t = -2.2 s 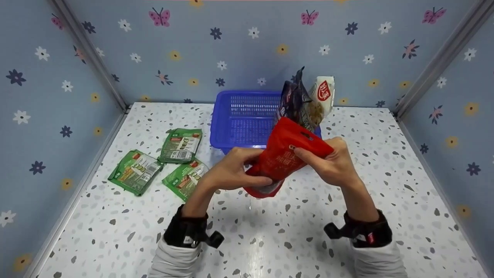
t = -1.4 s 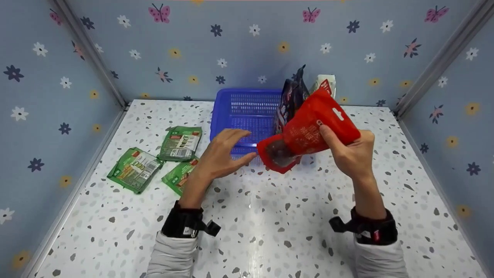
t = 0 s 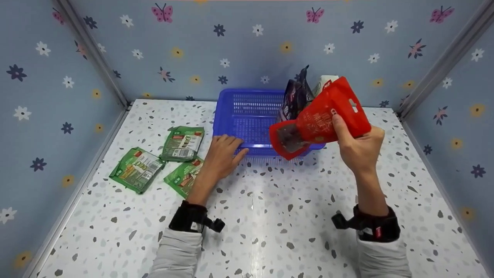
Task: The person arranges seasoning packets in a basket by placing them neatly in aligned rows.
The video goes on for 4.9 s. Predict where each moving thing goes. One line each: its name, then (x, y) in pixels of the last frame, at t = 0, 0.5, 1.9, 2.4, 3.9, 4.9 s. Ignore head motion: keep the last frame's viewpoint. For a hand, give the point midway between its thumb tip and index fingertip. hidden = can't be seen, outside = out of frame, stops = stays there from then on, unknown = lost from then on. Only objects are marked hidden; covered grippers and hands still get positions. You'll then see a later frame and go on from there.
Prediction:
red seasoning pouch: (320, 120) (296, 91) (270, 101) stops
right hand: (330, 112) (302, 86) (267, 85) (267, 86) (270, 81) (268, 143)

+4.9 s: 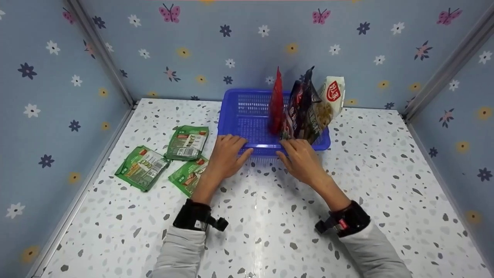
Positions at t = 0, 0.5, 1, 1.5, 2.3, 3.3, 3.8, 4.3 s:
green and orange seasoning packet: (187, 143) (187, 143) (187, 143) (187, 143) (192, 140) (189, 139) (187, 120) (213, 113)
left hand: (245, 142) (246, 142) (216, 123) (183, 128) (185, 138) (173, 133) (172, 117) (193, 109)

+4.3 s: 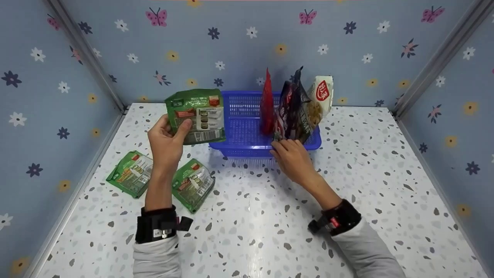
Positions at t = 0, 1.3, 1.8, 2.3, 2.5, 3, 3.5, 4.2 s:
green and orange seasoning packet: (196, 117) (264, 138) (267, 141) (277, 137) (276, 138) (276, 139) (272, 135) (258, 127)
left hand: (182, 113) (245, 132) (251, 136) (265, 145) (267, 147) (267, 147) (263, 143) (239, 128)
right hand: (265, 144) (270, 127) (274, 130) (283, 125) (282, 126) (281, 127) (280, 123) (269, 130)

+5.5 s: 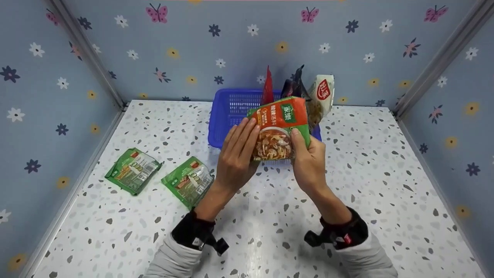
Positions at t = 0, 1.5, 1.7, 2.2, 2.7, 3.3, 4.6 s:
green and orange seasoning packet: (278, 130) (301, 114) (293, 113) (265, 103) (254, 105) (256, 107) (255, 120)
left hand: (254, 134) (237, 143) stops
right hand: (284, 127) (304, 117) (297, 115) (264, 99) (250, 101) (249, 104) (253, 115)

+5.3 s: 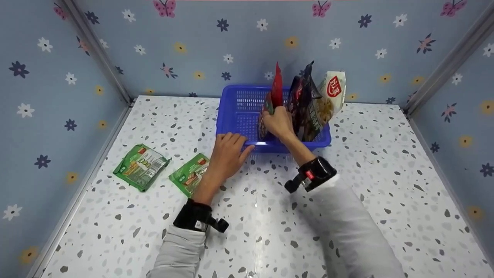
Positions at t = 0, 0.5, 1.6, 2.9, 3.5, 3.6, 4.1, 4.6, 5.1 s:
green seasoning packet: (189, 175) (189, 175) (189, 175) (189, 175) (202, 182) (202, 183) (202, 184) (205, 183) (213, 183)
left hand: (246, 140) (245, 140) (245, 140) (197, 157) (193, 162) (192, 162) (187, 162) (189, 161) (200, 160)
right hand: (261, 112) (263, 114) (270, 139) stops

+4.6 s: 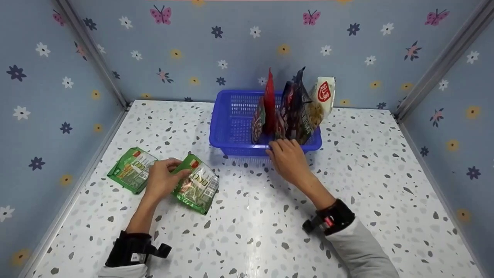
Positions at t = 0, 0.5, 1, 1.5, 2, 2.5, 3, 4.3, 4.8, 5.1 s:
green seasoning packet: (194, 183) (199, 182) (220, 166) (247, 161) (254, 164) (259, 167) (261, 166) (279, 143) (280, 140) (274, 135)
left hand: (183, 164) (193, 163) (216, 149) (244, 144) (254, 148) (260, 151) (258, 150) (274, 149) (272, 148) (267, 140)
right hand: (262, 144) (262, 144) (263, 143) (264, 141) (267, 141) (260, 157) (264, 156) (286, 137) (286, 136) (288, 129)

